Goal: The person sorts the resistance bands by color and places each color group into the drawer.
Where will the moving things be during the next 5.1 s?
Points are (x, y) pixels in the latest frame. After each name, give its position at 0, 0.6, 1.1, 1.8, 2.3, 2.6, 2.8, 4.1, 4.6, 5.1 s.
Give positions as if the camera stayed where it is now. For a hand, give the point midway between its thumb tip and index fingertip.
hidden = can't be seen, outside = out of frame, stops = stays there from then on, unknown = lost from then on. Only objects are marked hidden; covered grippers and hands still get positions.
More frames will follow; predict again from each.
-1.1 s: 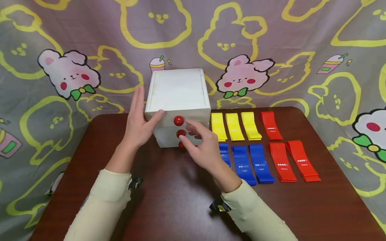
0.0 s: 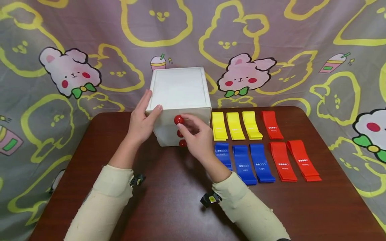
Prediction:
white drawer with red knob: (179, 117) (180, 121) (180, 128) (179, 141) (179, 152) (180, 156) stops
right hand: (179, 120) (180, 126) (181, 134) (181, 148) (181, 160) (182, 165) (182, 166) (230, 145) (224, 137) (225, 142)

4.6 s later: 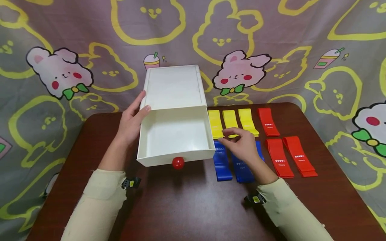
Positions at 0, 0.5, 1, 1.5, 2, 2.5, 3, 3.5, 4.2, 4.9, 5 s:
blue resistance band: (221, 161) (221, 161) (222, 162) (222, 163) (222, 160) (223, 154) (228, 134) (233, 119) (228, 98) (179, 119) (173, 123)
right hand: (220, 136) (221, 140) (222, 144) (222, 146) (225, 145) (231, 142) (237, 129) (247, 112) (245, 87) (190, 109) (182, 113)

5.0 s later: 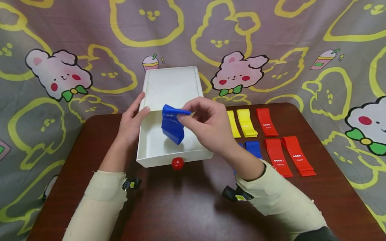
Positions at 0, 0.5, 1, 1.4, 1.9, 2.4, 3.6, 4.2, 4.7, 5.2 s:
blue resistance band: (173, 124) (164, 138) (169, 140) (174, 139) (180, 138) (182, 136) stops
right hand: (182, 114) (168, 124) (173, 125) (181, 121) (192, 116) (210, 112) (235, 133) (235, 142) (236, 145) (238, 148)

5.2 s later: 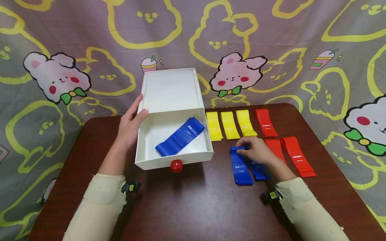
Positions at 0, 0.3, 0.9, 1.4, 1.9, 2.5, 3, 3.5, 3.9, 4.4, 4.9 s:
blue resistance band: (241, 166) (240, 166) (239, 160) (239, 144) (236, 124) (229, 99) (209, 100) (170, 126) (163, 141) (171, 141) (176, 140)
right hand: (237, 150) (238, 149) (243, 145) (246, 133) (246, 112) (244, 85) (222, 84) (178, 110) (166, 124) (178, 123) (186, 121)

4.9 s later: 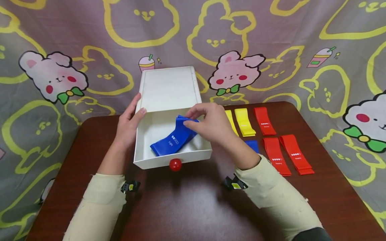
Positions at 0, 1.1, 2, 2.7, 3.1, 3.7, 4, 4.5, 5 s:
blue resistance band: (253, 146) (253, 146) (253, 146) (253, 146) (253, 146) (258, 161) (258, 161) (257, 160) (257, 156)
right hand: (185, 119) (205, 118) (244, 123) (247, 135) (250, 139) (253, 142) (252, 144) (252, 143) (253, 139)

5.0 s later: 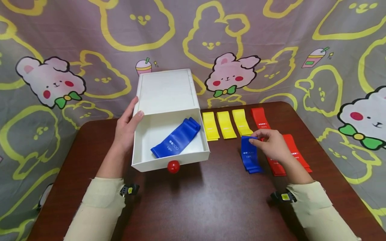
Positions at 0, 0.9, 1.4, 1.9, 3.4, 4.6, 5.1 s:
blue resistance band: (250, 155) (241, 130) (233, 112) (228, 101) (169, 136) (182, 135) (183, 134)
right hand: (250, 139) (249, 119) (245, 100) (246, 85) (164, 120) (192, 118) (204, 129)

